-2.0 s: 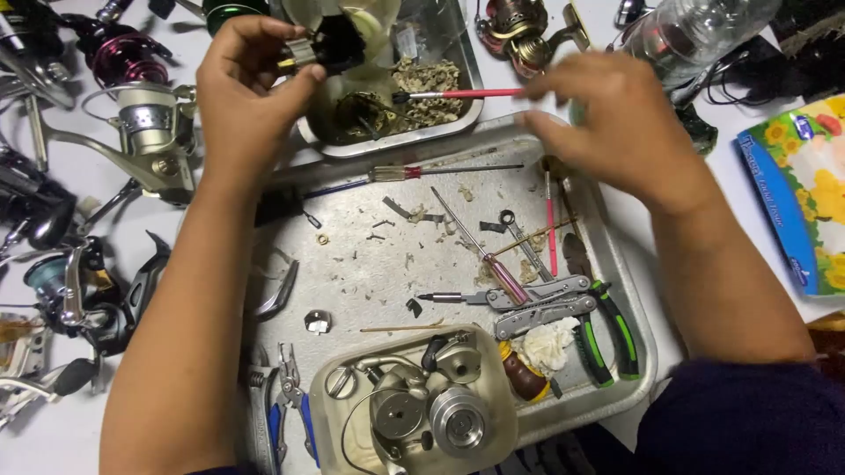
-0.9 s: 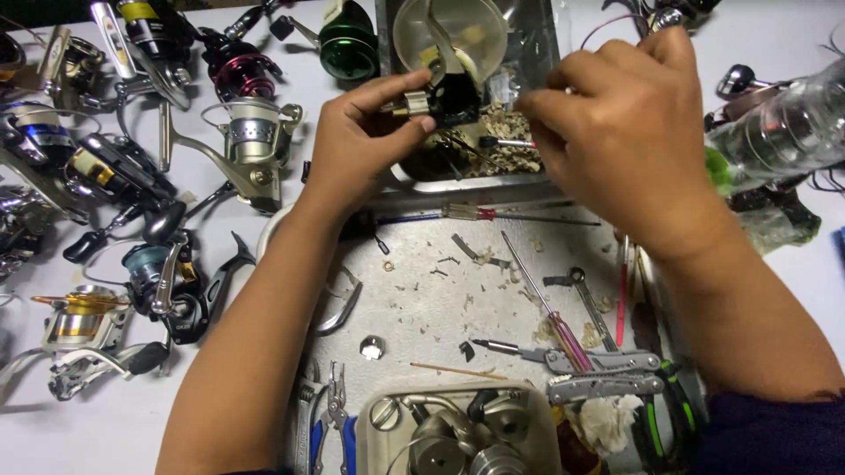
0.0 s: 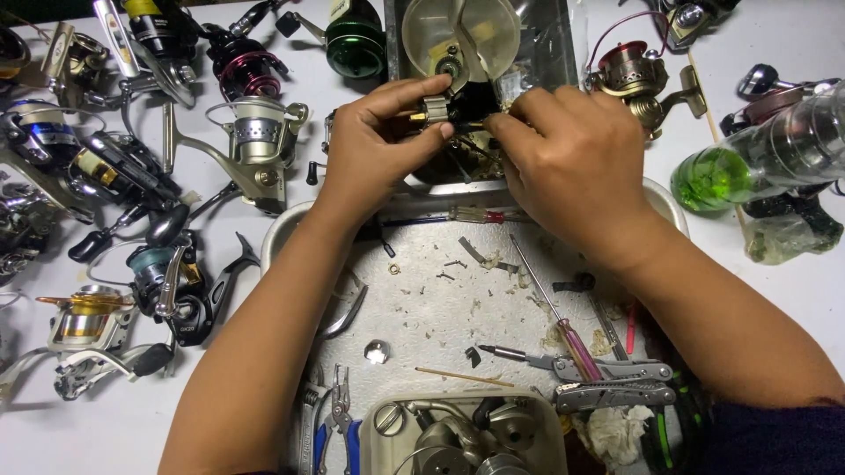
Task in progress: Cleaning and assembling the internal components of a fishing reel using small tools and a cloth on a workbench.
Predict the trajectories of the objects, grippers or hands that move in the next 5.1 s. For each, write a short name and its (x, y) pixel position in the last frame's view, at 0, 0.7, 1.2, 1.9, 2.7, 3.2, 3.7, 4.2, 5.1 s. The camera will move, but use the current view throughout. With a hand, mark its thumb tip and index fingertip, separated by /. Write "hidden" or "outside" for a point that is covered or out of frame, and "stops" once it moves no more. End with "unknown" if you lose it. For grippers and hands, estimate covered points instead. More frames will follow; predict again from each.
open fishing reel body with silver foot: (470, 100) (470, 102) (468, 97) (465, 96) (445, 91) (448, 93) (446, 95) (440, 91) (440, 92)
left hand: (451, 127)/(449, 80) (451, 127)/(451, 82) (448, 121)/(445, 76) (447, 124)/(444, 79) (425, 113)/(420, 68) (424, 113)/(421, 70) (425, 115)/(424, 74) (419, 113)/(418, 69) (419, 112)/(415, 69)
right hand: (508, 123)/(494, 121) (519, 117)/(498, 118) (504, 121)/(488, 117) (499, 124)/(502, 116) (579, 131)/(554, 111) (566, 130)/(540, 121) (584, 114)/(561, 130) (543, 139)/(556, 142) (534, 123)/(537, 100)

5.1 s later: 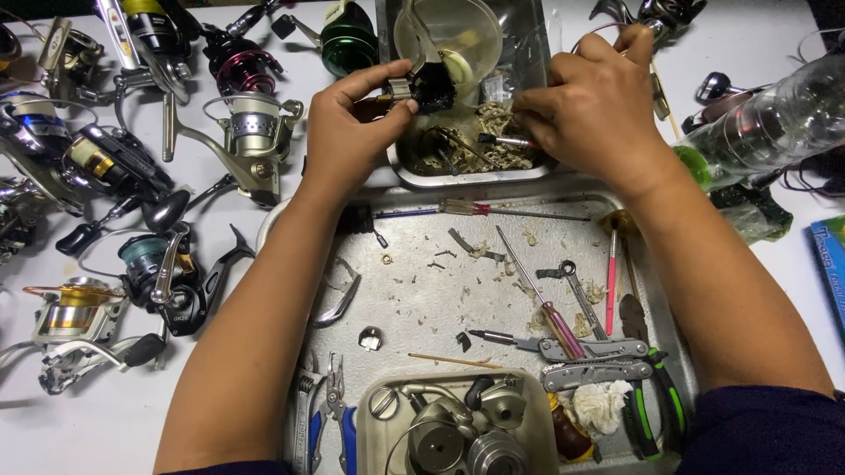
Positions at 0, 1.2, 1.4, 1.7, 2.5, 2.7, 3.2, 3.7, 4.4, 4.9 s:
open fishing reel body with silver foot: (430, 86) (441, 91) (448, 93) (447, 93) (452, 93) (450, 94) (452, 95) (451, 93) (451, 88) (448, 85)
thin wooden cleaning stick: hidden (523, 96) (531, 75) (524, 97) (495, 94) (496, 98) (493, 112) (498, 108) (506, 99) (519, 85)
left hand: (411, 104)/(408, 64) (422, 110)/(422, 71) (432, 114)/(429, 71) (433, 110)/(428, 77) (443, 113)/(436, 74) (441, 112)/(433, 74) (442, 113)/(434, 77) (439, 111)/(431, 73) (437, 111)/(429, 75) (432, 109)/(423, 74)
right hand: (516, 118)/(518, 98) (554, 99)/(530, 78) (548, 85)/(528, 56) (520, 114)/(513, 97) (485, 97)/(482, 90) (487, 99)/(482, 96) (486, 119)/(479, 109) (488, 111)/(482, 104) (495, 102)/(486, 96) (508, 87)/(496, 83)

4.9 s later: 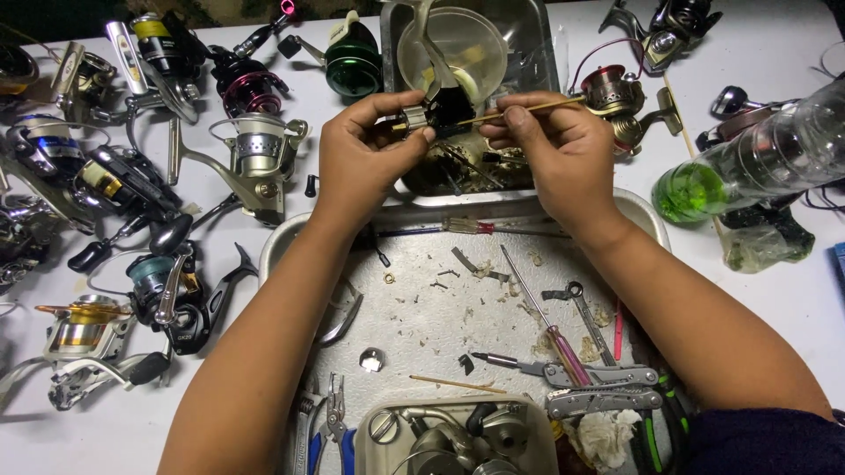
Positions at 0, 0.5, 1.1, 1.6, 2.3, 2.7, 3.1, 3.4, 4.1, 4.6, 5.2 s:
open fishing reel body with silver foot: (449, 110) (432, 101) (435, 105) (434, 104) (435, 104) (437, 106) (442, 111) (445, 115) (450, 118) (449, 115) (448, 110)
thin wooden cleaning stick: (520, 111) (582, 84) (553, 88) (530, 91) (542, 58) (551, 60) (560, 61) (523, 95) (506, 118) (498, 125) (503, 130)
left hand: (433, 134)/(423, 99) (417, 124)/(407, 91) (418, 125)/(410, 93) (417, 125)/(409, 94) (417, 126)/(410, 94) (419, 126)/(411, 96) (424, 128)/(417, 98) (428, 128)/(423, 101) (435, 137)/(430, 102) (433, 136)/(428, 101) (432, 139)/(422, 96)
right hand: (509, 113)/(498, 108) (560, 99)/(552, 108) (517, 147)/(508, 146) (513, 112)/(510, 111) (524, 95)/(526, 95) (514, 112)/(523, 112) (527, 87)/(525, 66) (493, 111)/(489, 100) (487, 127)/(482, 118) (483, 133)/(483, 123) (481, 132)/(478, 130)

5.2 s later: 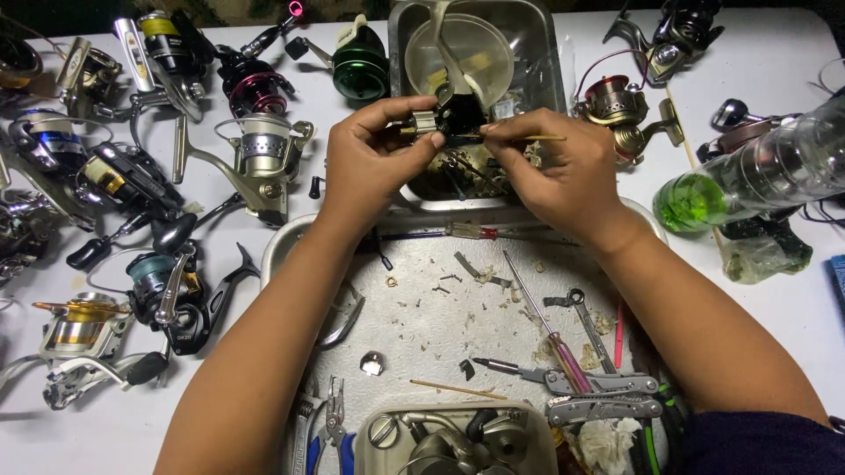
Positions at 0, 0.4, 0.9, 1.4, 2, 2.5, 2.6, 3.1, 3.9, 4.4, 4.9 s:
open fishing reel body with silver foot: (458, 116) (458, 116) (459, 116) (456, 114) (455, 114) (459, 114) (459, 112) (457, 112) (460, 114) (437, 101) (422, 95)
thin wooden cleaning stick: (512, 137) (514, 142) (515, 153) (528, 146) (528, 148) (522, 155) (516, 155) (491, 132) (529, 136) (555, 150) (536, 279)
left hand: (441, 144)/(432, 101) (438, 142)/(430, 99) (440, 142)/(429, 100) (438, 139)/(425, 97) (431, 139)/(421, 100) (442, 140)/(429, 97) (442, 139)/(431, 96) (439, 136)/(428, 94) (442, 145)/(431, 101) (418, 120)/(411, 83) (404, 113)/(396, 79)
right hand: (490, 138)/(487, 137) (492, 147)/(492, 144) (483, 150)/(482, 155) (501, 143)/(500, 146) (488, 146)/(492, 149) (496, 144)/(493, 152) (490, 143)/(486, 154) (496, 141)/(494, 146) (504, 141)/(500, 137) (540, 195)/(538, 81) (548, 183)/(551, 166)

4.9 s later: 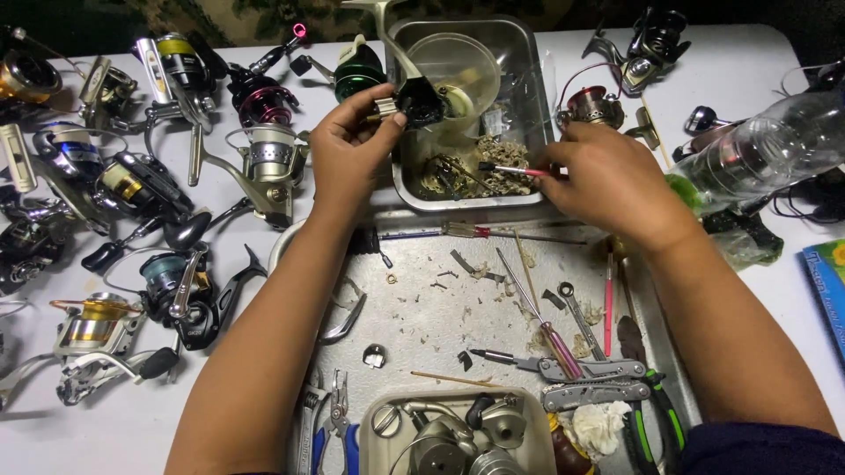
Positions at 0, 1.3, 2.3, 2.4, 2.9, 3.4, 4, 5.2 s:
open fishing reel body with silver foot: (417, 102) (437, 111) (427, 104) (420, 101) (416, 100) (434, 111) stops
small red-handled brush with black bristles: (536, 173) (483, 123) (516, 76) (499, 76) (483, 76) (480, 111) (478, 116) (480, 124)
left hand: (402, 118)/(394, 88) (425, 131)/(415, 97) (414, 123)/(402, 91) (408, 120)/(396, 88) (404, 117)/(393, 91) (420, 130)/(410, 100) (423, 132)/(413, 102) (427, 131)/(416, 100)
right hand: (534, 180)/(537, 166) (481, 133)/(485, 126) (535, 71)/(527, 70) (514, 80)/(510, 75) (502, 74)/(500, 73) (486, 114)/(488, 115) (486, 128)/(489, 120) (494, 144)/(484, 130)

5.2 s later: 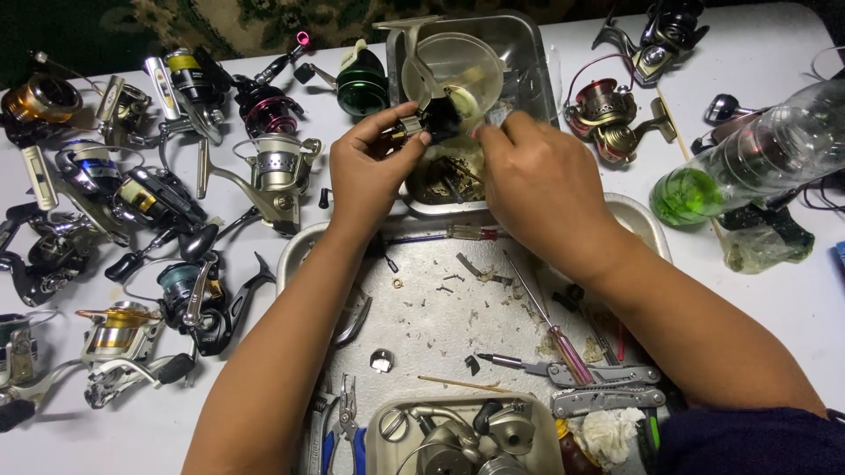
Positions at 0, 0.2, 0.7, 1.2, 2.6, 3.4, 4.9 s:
open fishing reel body with silver foot: (440, 117) (440, 118) (441, 118) (441, 118) (449, 137) (450, 148) (445, 139)
small red-handled brush with black bristles: (475, 129) (464, 124) (459, 134) (467, 141) (514, 138) (510, 154) (479, 145)
left hand: (427, 136)/(416, 105) (428, 137)/(417, 105) (428, 138)/(419, 105) (428, 141)/(415, 106) (443, 166)/(445, 127) (438, 172)/(436, 109) (439, 158)/(443, 130)
right hand: (495, 147)/(485, 133) (483, 136)/(472, 124) (482, 144)/(467, 130) (495, 158)/(480, 151) (535, 137)/(534, 134) (531, 152)/(540, 155) (495, 149)/(498, 159)

